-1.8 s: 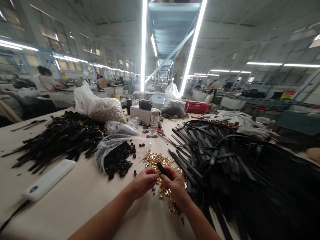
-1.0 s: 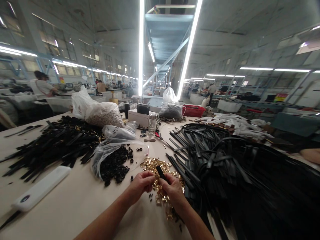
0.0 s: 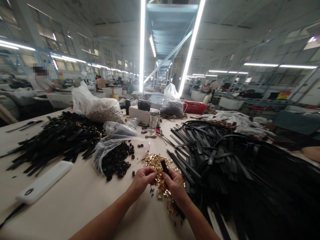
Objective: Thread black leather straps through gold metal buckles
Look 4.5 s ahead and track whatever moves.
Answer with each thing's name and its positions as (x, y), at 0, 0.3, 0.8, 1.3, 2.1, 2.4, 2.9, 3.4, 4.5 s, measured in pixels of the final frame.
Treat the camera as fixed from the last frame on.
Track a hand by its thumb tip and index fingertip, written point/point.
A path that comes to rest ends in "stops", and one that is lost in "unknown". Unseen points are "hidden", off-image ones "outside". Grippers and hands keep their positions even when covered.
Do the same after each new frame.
short black leather strap: (165, 167) (162, 168) (160, 173) (160, 173) (159, 175) (159, 176) (157, 173) (155, 173) (152, 173)
right hand: (161, 172)/(161, 175) (161, 172)/(161, 177) (162, 176)/(161, 182) (162, 177)/(161, 183) (160, 178)/(160, 186) (160, 178)/(159, 185) (158, 177)/(157, 185) stops

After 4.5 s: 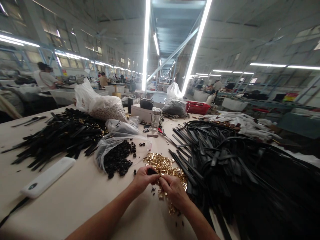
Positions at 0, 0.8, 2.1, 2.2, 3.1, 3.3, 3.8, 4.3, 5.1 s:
short black leather strap: (154, 173) (160, 175) (160, 180) (160, 181) (163, 161) (164, 160) (167, 155) (184, 149) (160, 160)
gold metal buckle: (160, 176) (164, 175) (165, 179) (165, 179) (163, 173) (163, 172) (165, 172) (186, 168) (165, 178)
small black keeper loop: hidden hidden hidden hidden hidden hidden hidden (135, 152) (150, 163)
left hand: (161, 175)/(157, 175) (161, 175)/(164, 171) unknown

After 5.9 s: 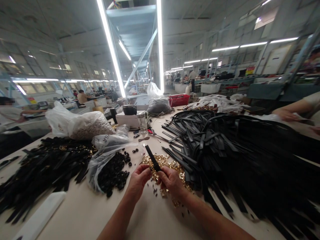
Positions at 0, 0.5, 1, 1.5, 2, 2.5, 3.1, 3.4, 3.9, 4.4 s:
short black leather strap: (153, 159) (151, 161) (152, 161) (152, 163) (151, 164) (150, 168) (152, 174) (152, 167) (151, 164) (143, 170)
small black keeper loop: (150, 167) (151, 169) (151, 168) (154, 169) (154, 170) (156, 174) (155, 178) (156, 173) (156, 173) (154, 177)
left hand: (150, 169)/(148, 167) (150, 169)/(150, 169) (150, 169)/(148, 168) (151, 170)/(150, 169) (151, 170)/(151, 167) (154, 174)/(154, 170) (154, 178)/(155, 176) (154, 174)/(154, 172) (159, 179)/(159, 176) (154, 171)/(157, 176)
right hand: (158, 171)/(158, 177) (156, 174)/(157, 179) (156, 173)/(157, 179) (156, 173)/(156, 179) (156, 174)/(158, 180) (158, 178)/(158, 183) (159, 184)/(159, 187) (157, 178)/(159, 183) (156, 181)/(154, 181) (155, 180)/(157, 185)

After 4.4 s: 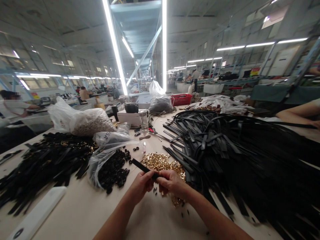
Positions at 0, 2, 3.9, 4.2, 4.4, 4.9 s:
left hand: (155, 170)/(158, 175) (78, 157)/(82, 156) unknown
right hand: (155, 179)/(157, 184) (162, 173)/(161, 172) unknown

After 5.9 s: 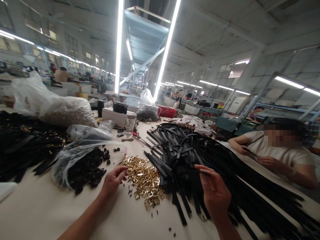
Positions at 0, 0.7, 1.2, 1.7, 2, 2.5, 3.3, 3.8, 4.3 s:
black leather strap with slot: (193, 171) (135, 184) (151, 203) (153, 215) (154, 213) (154, 212) (153, 211) (149, 228) (151, 234)
left hand: (127, 172)/(128, 170) (136, 178)/(135, 178) (136, 183)/(135, 182) (139, 190)/(138, 189) (139, 190)/(138, 189) (139, 189)/(138, 189) (138, 189)/(138, 189) (139, 200)/(141, 197) (139, 202)/(142, 199)
right hand: (203, 177)/(201, 173) (137, 177)/(133, 170) (160, 200)/(155, 195) (154, 200)/(149, 196) (158, 177)/(153, 174) (165, 172)/(160, 172) (164, 171)/(164, 166) (156, 170)/(155, 169) (172, 191)/(167, 180)

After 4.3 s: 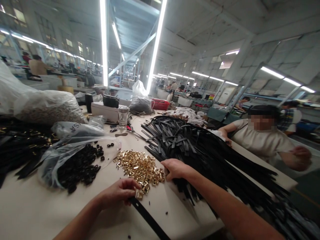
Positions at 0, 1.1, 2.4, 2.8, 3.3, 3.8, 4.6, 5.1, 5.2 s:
black leather strap with slot: (150, 220) (154, 224) (151, 219) (143, 220) (144, 215) (156, 204) (153, 203) (138, 176) (138, 176)
pile of gold buckles: (139, 168) (139, 168) (139, 168) (132, 164) (134, 168) (133, 168) (129, 161) (133, 160) (133, 160)
left hand: (137, 193)/(140, 190) (139, 196)/(140, 192) (140, 195)/(140, 193) (140, 204)/(143, 200) (143, 205)/(148, 203) (139, 185)/(138, 186) (136, 181)/(135, 180) (132, 170)/(131, 169) (131, 170)/(130, 169)
right hand: (168, 179)/(163, 170) (164, 192)/(163, 180) (154, 181)/(160, 167) (137, 175)/(144, 162) (149, 163)/(153, 156) (146, 159)/(146, 152) (134, 165)/(134, 154) (133, 182)/(135, 177) (133, 179)/(134, 176)

